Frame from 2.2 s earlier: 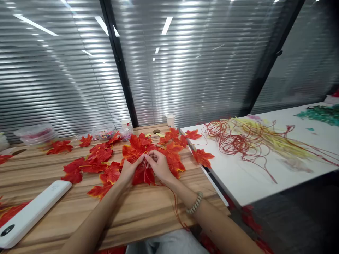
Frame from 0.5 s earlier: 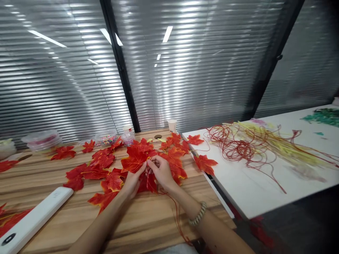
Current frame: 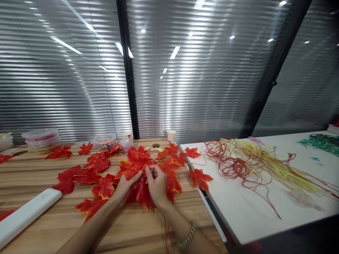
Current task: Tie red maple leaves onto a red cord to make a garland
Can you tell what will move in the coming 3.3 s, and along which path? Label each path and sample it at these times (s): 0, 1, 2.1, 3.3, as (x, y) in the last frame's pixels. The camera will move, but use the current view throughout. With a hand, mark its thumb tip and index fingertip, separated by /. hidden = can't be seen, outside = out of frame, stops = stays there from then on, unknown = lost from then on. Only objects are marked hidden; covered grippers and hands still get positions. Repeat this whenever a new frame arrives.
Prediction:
red cord: (165, 224) (170, 219) (168, 214) (167, 219)
left hand: (142, 173)/(143, 172) (140, 169)/(139, 166) (141, 171)/(142, 168) (135, 172)/(143, 165)
right hand: (148, 167)/(147, 172) (154, 164)/(154, 168) (152, 165)/(152, 169) (157, 164)/(156, 167)

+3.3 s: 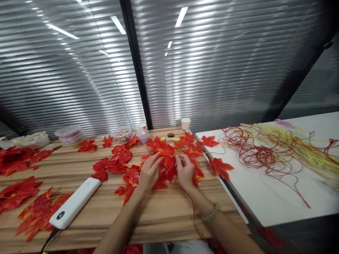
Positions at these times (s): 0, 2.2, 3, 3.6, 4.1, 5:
right hand: (177, 156)/(176, 159) (169, 163)/(167, 163) (166, 162)/(166, 164) stops

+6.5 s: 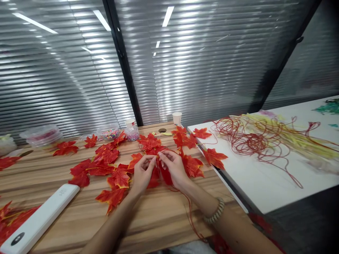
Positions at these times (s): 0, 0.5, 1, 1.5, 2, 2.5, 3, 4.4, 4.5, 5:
red cord: (190, 205) (191, 208) (183, 210) (187, 206) (179, 204) (173, 206) (174, 199) (173, 204) stops
left hand: (157, 159)/(157, 159) (157, 163)/(158, 161) (153, 161)/(150, 171) (152, 156)/(152, 164) (136, 148)/(139, 152) (134, 147)/(130, 141) (155, 161)/(155, 156) (145, 152)/(145, 154) (144, 151)/(145, 154) (143, 153)/(145, 151)
right hand: (159, 154)/(161, 155) (157, 157)/(155, 157) (177, 141)/(176, 140) (171, 143)/(169, 141) (154, 162)/(159, 170) (152, 170)/(151, 174) (158, 159)/(155, 151) (148, 170)/(148, 172) (149, 167)/(149, 173) (149, 164)/(150, 174)

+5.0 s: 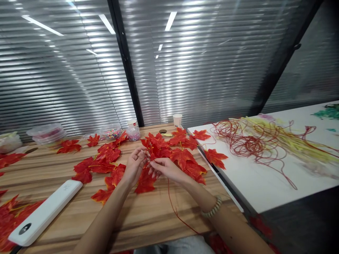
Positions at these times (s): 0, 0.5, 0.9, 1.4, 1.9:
left hand: (144, 151)/(146, 149) (145, 151)/(147, 151) (148, 152)/(149, 154) (149, 153)/(151, 158) (150, 154)/(151, 159)

